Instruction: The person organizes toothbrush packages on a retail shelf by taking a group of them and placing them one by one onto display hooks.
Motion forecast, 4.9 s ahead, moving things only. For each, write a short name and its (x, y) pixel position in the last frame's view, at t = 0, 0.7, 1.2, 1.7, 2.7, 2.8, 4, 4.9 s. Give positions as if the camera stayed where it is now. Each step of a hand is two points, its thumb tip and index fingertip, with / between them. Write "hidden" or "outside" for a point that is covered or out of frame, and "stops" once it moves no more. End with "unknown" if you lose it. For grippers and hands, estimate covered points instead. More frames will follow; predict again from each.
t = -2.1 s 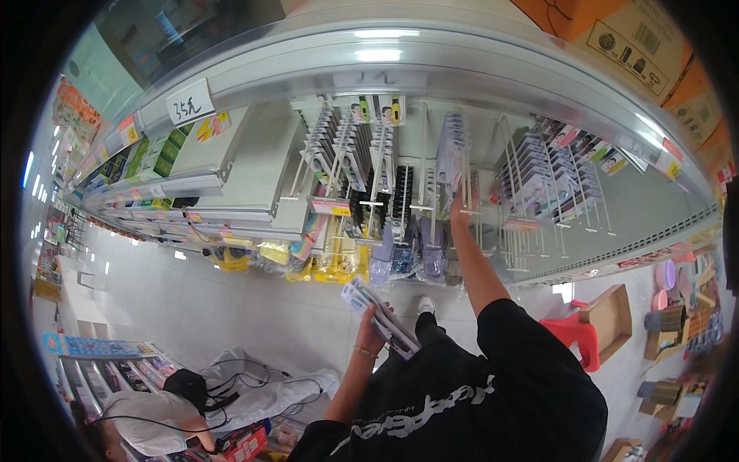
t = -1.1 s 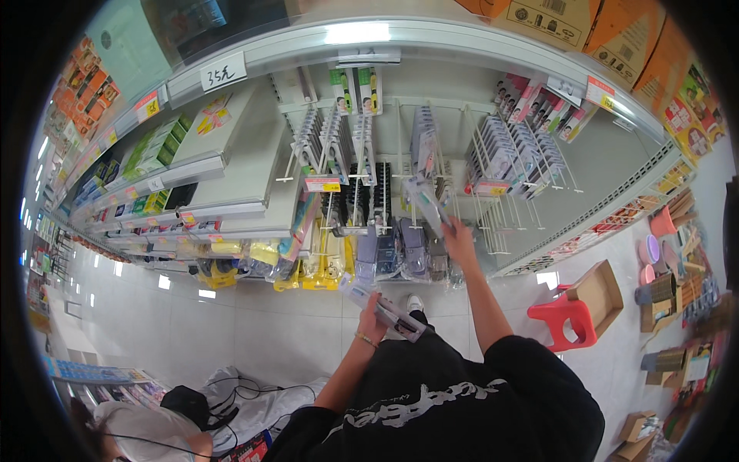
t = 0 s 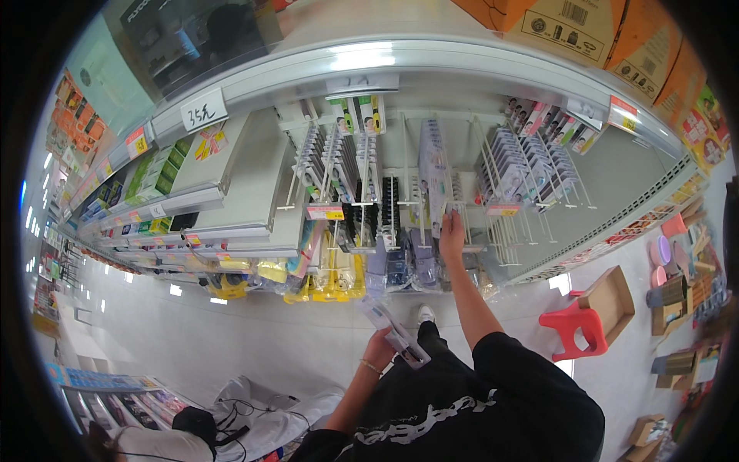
toothbrush package: (441, 199) (436, 175) (429, 185) hidden hidden hidden hidden hidden
toothbrush package: (394, 331) (394, 320) (411, 302) (440, 201) (435, 194) (432, 187) hidden hidden
left hand: (389, 329)/(396, 324) (385, 317)/(392, 312) (406, 308)/(410, 304) (396, 321)/(401, 315) (370, 351)/(372, 349) (377, 350)/(379, 351) (460, 149)/(464, 145) (477, 143)/(488, 148)
right hand: (447, 217)/(451, 209) (441, 204)/(448, 195) (420, 323)/(423, 313) (451, 224)/(458, 207) (437, 222)/(451, 206) (444, 252)/(453, 238) (495, 205)/(503, 182) (502, 206)/(509, 184)

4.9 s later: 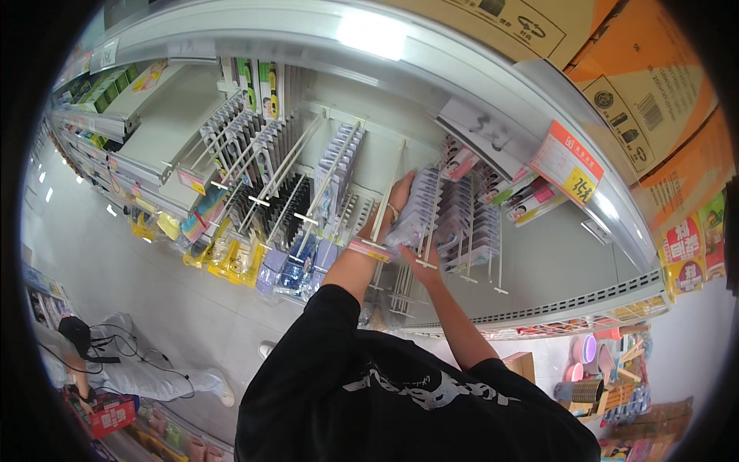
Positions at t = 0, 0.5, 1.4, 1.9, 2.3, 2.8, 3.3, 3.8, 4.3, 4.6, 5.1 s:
bunch of toothbrush packages: (416, 214) (411, 222) (402, 269) (389, 291) (372, 318) (299, 360) (272, 373) (257, 370) (237, 377) (232, 371) (236, 368)
toothbrush package: hidden hidden hidden hidden hidden (279, 385) (246, 395) (250, 393) (258, 384) stops
left hand: (409, 172)/(421, 183) (399, 191)/(414, 199) (384, 246)/(400, 252) (383, 254)/(401, 265) (381, 265)/(394, 274) (300, 316)/(318, 311) (279, 347)/(292, 336) (266, 351)/(284, 346) (230, 341)/(269, 344) (219, 338)/(258, 339) (231, 348)/(259, 347)
right hand: (402, 249)/(421, 228) (393, 265)/(408, 248) (371, 314)/(413, 289) (352, 327)/(394, 306) (344, 345)/(375, 327) (311, 363)/(319, 346) (278, 372)/(286, 355) (280, 373)/(282, 357) (289, 364)/(277, 355) (291, 361)/(274, 355) (285, 361)/(271, 357)

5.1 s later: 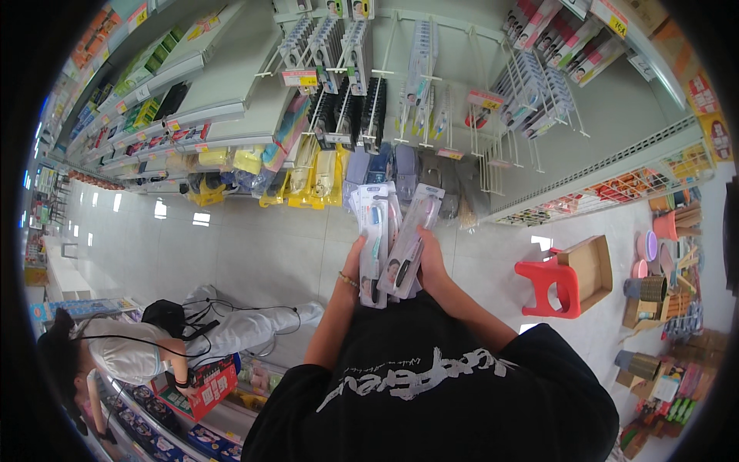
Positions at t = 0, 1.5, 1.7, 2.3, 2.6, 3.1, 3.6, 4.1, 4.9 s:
toothbrush package: (411, 240) (482, 132) (477, 109) (471, 95) (466, 75) (470, 55) (463, 49) stops
toothbrush package: hidden hidden hidden hidden hidden hidden (460, 127) (485, 131) (483, 87)
right hand: (419, 228)/(402, 231) (478, 136)/(482, 128) (480, 125)/(483, 115) (467, 117)/(471, 110) (463, 84)/(465, 90) (468, 72)/(476, 73) (431, 184)/(430, 190) (474, 171)/(467, 169) (475, 125)/(476, 120)

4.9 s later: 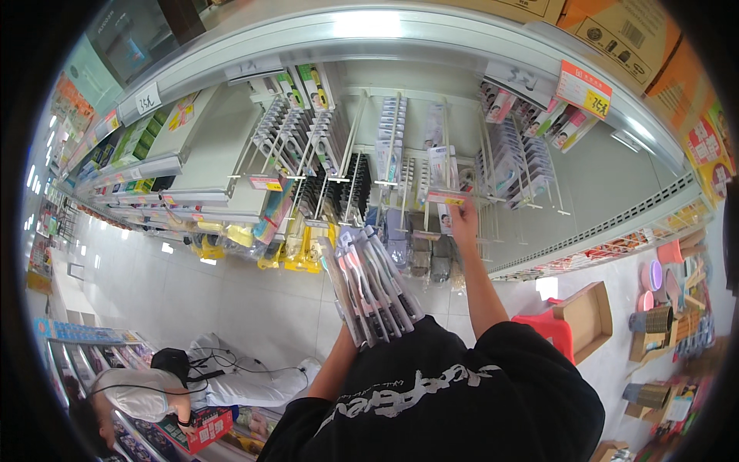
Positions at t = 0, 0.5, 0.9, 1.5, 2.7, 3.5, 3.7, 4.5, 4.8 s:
bunch of toothbrush packages: hidden hidden hidden hidden (373, 295) (361, 295) (358, 298) (362, 295) (360, 311)
toothbrush package: (443, 185) (433, 149) (437, 137) (431, 137) (431, 137) hidden hidden hidden hidden
toothbrush package: hidden hidden hidden (396, 285) (444, 187) (432, 148) (432, 141) stops
toothbrush package: hidden hidden hidden hidden hidden hidden hidden (360, 288) (379, 300)
right hand: (450, 206)/(453, 198) (440, 169)/(445, 161) (435, 169)/(444, 165) (402, 291)/(405, 277) (461, 205)/(467, 196) (441, 165)/(445, 153) (441, 159)/(448, 155) (358, 322)/(376, 291) (382, 309)/(386, 298)

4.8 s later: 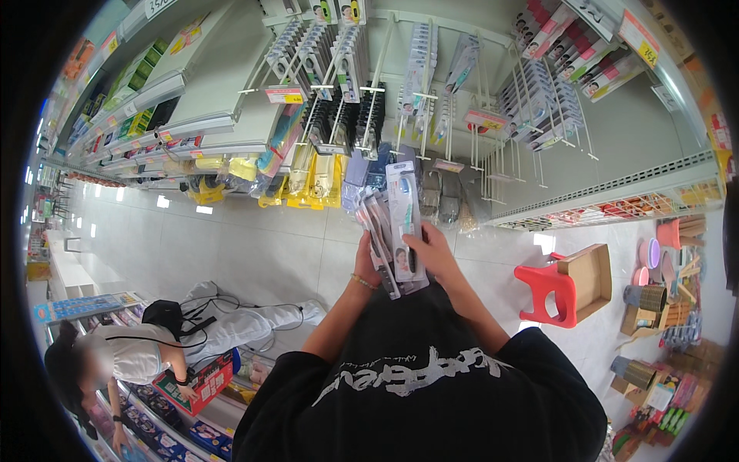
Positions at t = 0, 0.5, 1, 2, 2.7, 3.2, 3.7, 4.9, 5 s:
bunch of toothbrush packages: (378, 243) (393, 236) (402, 222) (384, 228) (390, 241) (379, 252) (392, 228) (395, 241) (398, 242)
toothbrush package: (405, 225) (481, 148) (472, 113) (456, 71) (456, 71) hidden hidden hidden hidden
toothbrush package: hidden hidden hidden hidden (422, 206) (472, 124) (471, 104) (463, 80) (463, 80)
left hand: (363, 232)/(389, 225) (363, 226)/(400, 212) (369, 210)/(406, 197) (355, 220)/(380, 201) (367, 234)/(392, 228) (355, 242)/(379, 235) (371, 221)/(396, 216) (392, 231)/(404, 233) (391, 233)/(405, 234)
right hand: (405, 238)/(408, 227) (483, 157)/(489, 144) (476, 139)/(483, 128) (431, 150)/(439, 138) (429, 219)/(429, 212) (474, 134)/(481, 131) (466, 129)/(472, 121) (420, 239)/(422, 237) (423, 234)/(424, 232)

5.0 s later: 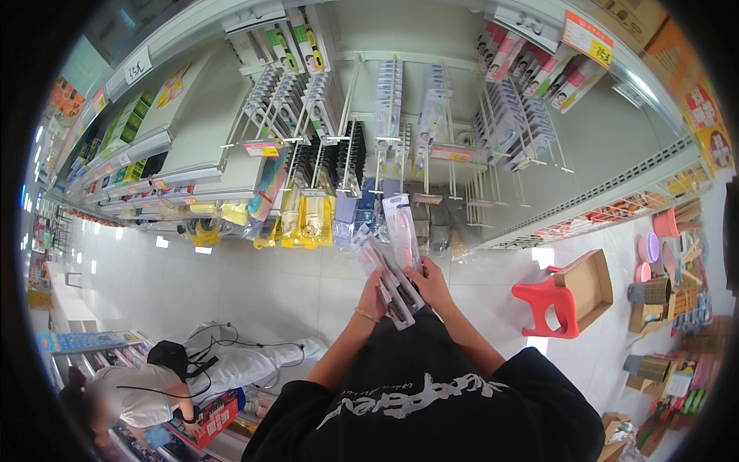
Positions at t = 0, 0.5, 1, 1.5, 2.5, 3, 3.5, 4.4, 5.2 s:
toothbrush package: (404, 245) (450, 172) (439, 141) (433, 120) (433, 110) hidden hidden hidden hidden
toothbrush package: hidden hidden hidden hidden (411, 229) (441, 144) (441, 141) (434, 121) hidden
toothbrush package: hidden hidden hidden hidden (386, 271) (370, 279) (379, 265) (400, 216) (444, 140)
left hand: (377, 269)/(391, 270) (352, 272)/(378, 267) (367, 258)/(387, 252) (354, 264)/(375, 254) (369, 261)/(384, 257) (364, 280)/(375, 270) (375, 267)/(382, 260) (401, 223)/(401, 223) (408, 248)/(410, 244)
right hand: (407, 268)/(409, 266) (452, 184)/(459, 177) (443, 166)/(446, 162) (429, 150)/(442, 136) (422, 247)/(421, 246) (450, 162)/(455, 151) (449, 158)/(446, 154) (443, 171)/(452, 160) (458, 160)/(461, 140)

